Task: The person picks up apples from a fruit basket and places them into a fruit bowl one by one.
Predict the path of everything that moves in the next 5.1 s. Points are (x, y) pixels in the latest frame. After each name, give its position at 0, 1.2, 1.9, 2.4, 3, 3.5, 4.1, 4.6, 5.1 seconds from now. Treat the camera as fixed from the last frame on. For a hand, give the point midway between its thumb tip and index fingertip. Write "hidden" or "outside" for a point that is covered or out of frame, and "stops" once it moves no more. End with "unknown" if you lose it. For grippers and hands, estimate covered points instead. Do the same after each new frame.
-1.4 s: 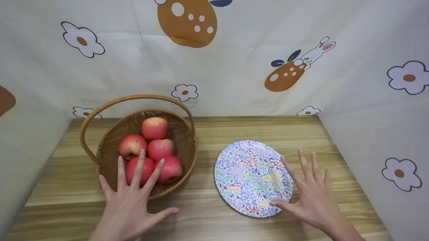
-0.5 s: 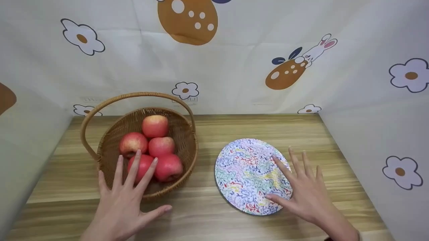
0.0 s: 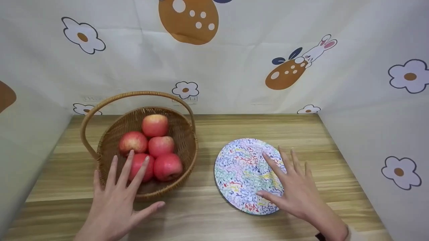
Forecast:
left hand: (154, 182) (125, 185) (112, 181) (106, 175) (95, 168) (94, 159) (95, 154) (97, 151) (96, 149)
right hand: (258, 175) (238, 170) (227, 168) (221, 168) (212, 166) (205, 166) (198, 164) (191, 161) (185, 159)

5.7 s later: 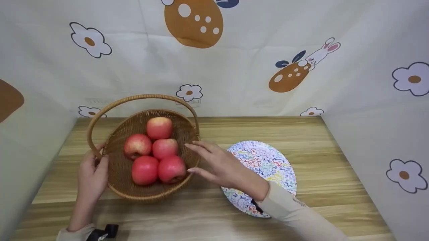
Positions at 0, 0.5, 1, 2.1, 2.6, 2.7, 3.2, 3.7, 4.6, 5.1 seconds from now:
right hand: (185, 159) (181, 158) (175, 158) (166, 162) (163, 162) (163, 163) (164, 166) (165, 169) stops

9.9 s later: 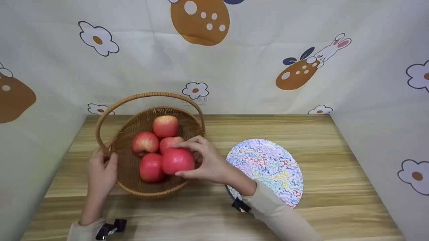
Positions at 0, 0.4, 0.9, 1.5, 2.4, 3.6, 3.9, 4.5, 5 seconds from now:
red apple: (178, 161) (180, 160) (183, 159) (186, 160) (191, 161) (199, 160) (203, 159) (209, 158) (213, 158)
right hand: (172, 163) (174, 162) (177, 161) (181, 162) (186, 163) (196, 162) (199, 161) (206, 160) (211, 160)

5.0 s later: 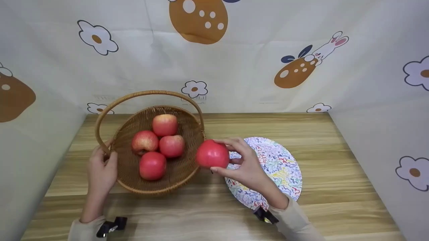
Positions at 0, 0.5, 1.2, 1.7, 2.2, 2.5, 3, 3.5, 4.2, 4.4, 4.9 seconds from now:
red apple: (212, 155) (217, 154) (223, 152) (229, 150) (236, 149) (239, 148) (243, 146) stops
right hand: (210, 157) (215, 155) (222, 153) (228, 152) (233, 150) (238, 149) (243, 146) stops

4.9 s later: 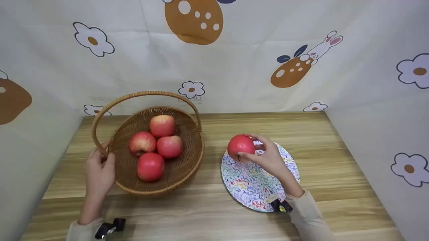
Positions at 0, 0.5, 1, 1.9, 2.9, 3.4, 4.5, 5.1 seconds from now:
red apple: (241, 148) (241, 151) (240, 153) (240, 155) (245, 152) (249, 151) (252, 149) (252, 149)
right hand: (240, 147) (238, 148) (237, 150) (238, 151) (244, 146) (249, 143) (253, 140) (250, 137)

